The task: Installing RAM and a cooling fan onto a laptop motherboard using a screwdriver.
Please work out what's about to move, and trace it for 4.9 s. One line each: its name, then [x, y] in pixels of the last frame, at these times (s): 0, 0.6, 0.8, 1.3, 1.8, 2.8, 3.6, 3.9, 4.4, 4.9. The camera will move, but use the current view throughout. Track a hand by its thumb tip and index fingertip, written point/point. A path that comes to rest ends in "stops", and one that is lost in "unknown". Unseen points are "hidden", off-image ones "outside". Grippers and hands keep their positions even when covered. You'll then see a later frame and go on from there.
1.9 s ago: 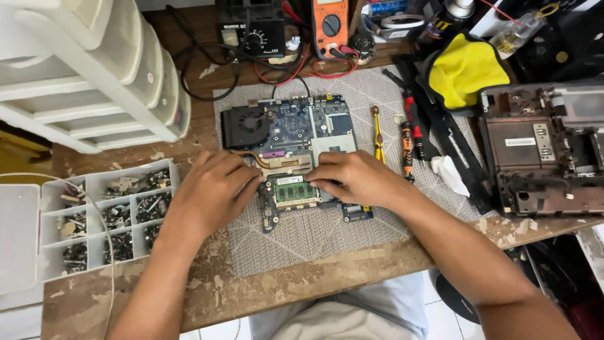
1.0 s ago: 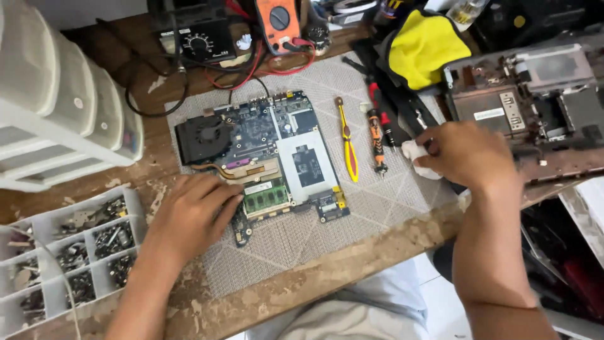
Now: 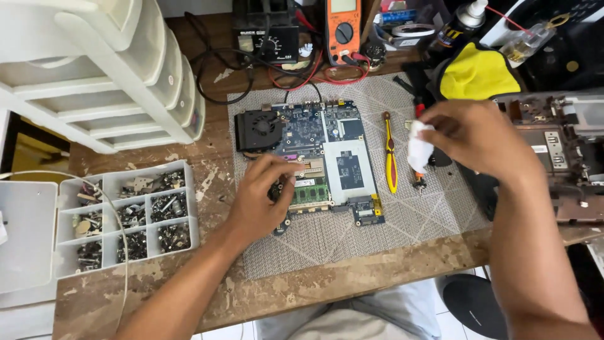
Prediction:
blue laptop motherboard: [319, 161] [319, 161] [319, 161] [319, 161] [319, 161] [342, 170] [350, 204] stops
black and silver cooling fan: [260, 128] [260, 128] [260, 128] [260, 128] [260, 128] [283, 144] [290, 179] stops
crumpled white tissue: [419, 146] [397, 59] stops
thin black looped cable: [303, 90] [303, 90] [303, 90] [303, 90] [303, 90] [303, 90] [303, 90] [303, 90] [312, 98] [314, 97]
left hand: [294, 183]/[305, 167] [303, 186]/[311, 180] [296, 182]/[302, 173] [280, 172]/[288, 168] [269, 164]/[245, 125] [274, 175]/[258, 136] [293, 200]/[284, 160] [292, 202]/[283, 160] stops
right hand: [419, 139]/[417, 124] [423, 104]/[431, 89] [417, 119]/[435, 105] [391, 121]/[412, 123] [372, 145]/[397, 136] [343, 189]/[333, 181] [358, 219]/[346, 209] [348, 163]/[331, 159] [345, 129]/[334, 113] [311, 191]/[304, 160]

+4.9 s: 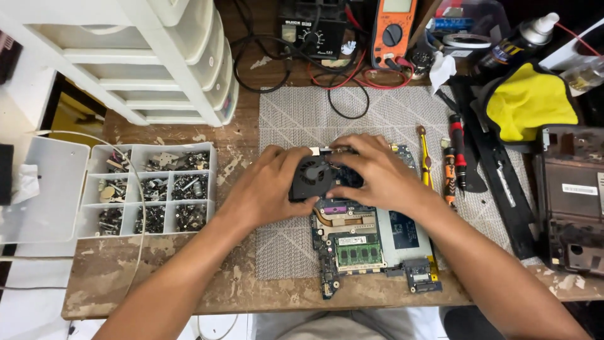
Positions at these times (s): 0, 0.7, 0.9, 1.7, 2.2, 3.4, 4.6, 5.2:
orange and black screwdriver: [449, 176] [449, 176] [449, 176] [449, 176] hidden [466, 178] [292, 130] [288, 133]
left hand: [308, 202]/[306, 154] [308, 202]/[306, 156] [310, 199]/[308, 154] [313, 213]/[299, 162] [311, 217]/[305, 159] [306, 203]/[300, 157] [299, 214]/[286, 142] [290, 201]/[283, 157]
right hand: [331, 195]/[329, 162] [329, 195]/[332, 165] [334, 193]/[332, 165] [347, 154]/[340, 155] [394, 131]/[385, 135] [433, 174]/[453, 182] [304, 142]/[308, 127] [301, 151]/[307, 115]

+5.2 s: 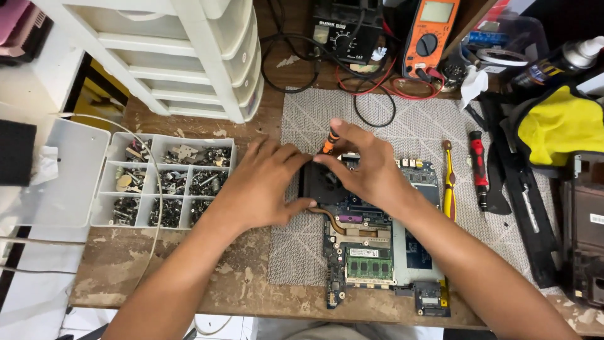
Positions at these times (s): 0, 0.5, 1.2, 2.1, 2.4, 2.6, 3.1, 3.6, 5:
orange and black screwdriver: [329, 143] [331, 142] [333, 138] [333, 133] [330, 136] [323, 138] [319, 132] [322, 132] [329, 133]
left hand: [309, 207]/[305, 161] [311, 208]/[306, 162] [319, 202]/[310, 149] [341, 143]/[342, 117] [330, 135]/[339, 124] [333, 142]/[326, 131] [327, 136]/[327, 120] [326, 137]/[326, 120] [334, 145]/[337, 117]
right hand: [325, 157]/[337, 121] [324, 156]/[336, 123] [327, 154]/[344, 119] [324, 154]/[335, 119] [323, 158]/[337, 107] [317, 159]/[322, 147] [319, 155]/[312, 147] stops

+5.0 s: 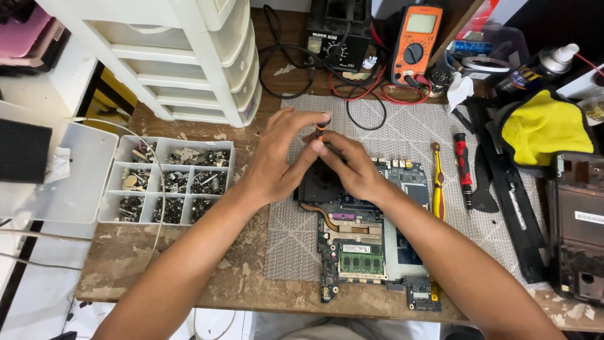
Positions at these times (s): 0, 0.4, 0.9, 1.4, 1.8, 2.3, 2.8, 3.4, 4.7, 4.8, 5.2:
black and silver cooling fan: [321, 181] [321, 181] [321, 181] [321, 181] [321, 181] [321, 181] [321, 181] [321, 181] [356, 142] [364, 150] [376, 180]
orange and black screwdriver: [320, 131] [319, 130] [320, 133] [350, 118] [354, 116] [353, 118] [352, 119] [348, 126] hidden hidden [305, 131]
left hand: [326, 143]/[328, 117] [321, 141]/[324, 118] [322, 140]/[327, 116] [313, 154]/[318, 146] [314, 158]/[314, 156] [314, 145]/[317, 143] [312, 143]/[320, 141] [321, 159]/[323, 133] [321, 161]/[338, 118] [333, 177]/[347, 126] [353, 204]/[349, 133]
right hand: [317, 148]/[306, 146] [320, 144]/[308, 145] [316, 151]/[312, 144] [345, 127]/[343, 116] [351, 124]/[352, 114] [342, 128]/[345, 118] [339, 131]/[343, 120] [330, 141]/[337, 128] [388, 125]/[354, 148] [395, 131]/[358, 155] [408, 161]/[365, 180]

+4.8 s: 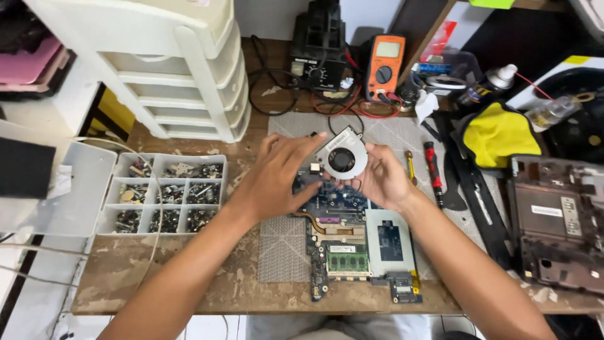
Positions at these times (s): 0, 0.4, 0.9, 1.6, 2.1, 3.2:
black and silver cooling fan: [343, 157] [356, 183] [351, 189] [346, 185] [334, 178] [313, 158]
left hand: [317, 182]/[326, 136] [336, 205]/[329, 142] [335, 215]/[336, 162] [336, 211]/[328, 155] [333, 192]/[326, 149] [312, 167]/[293, 134]
right hand: [369, 139]/[338, 161] [382, 165]/[347, 185] [384, 169]/[345, 194] [370, 191]/[360, 187] [354, 189]/[345, 185] [397, 142]/[402, 131]

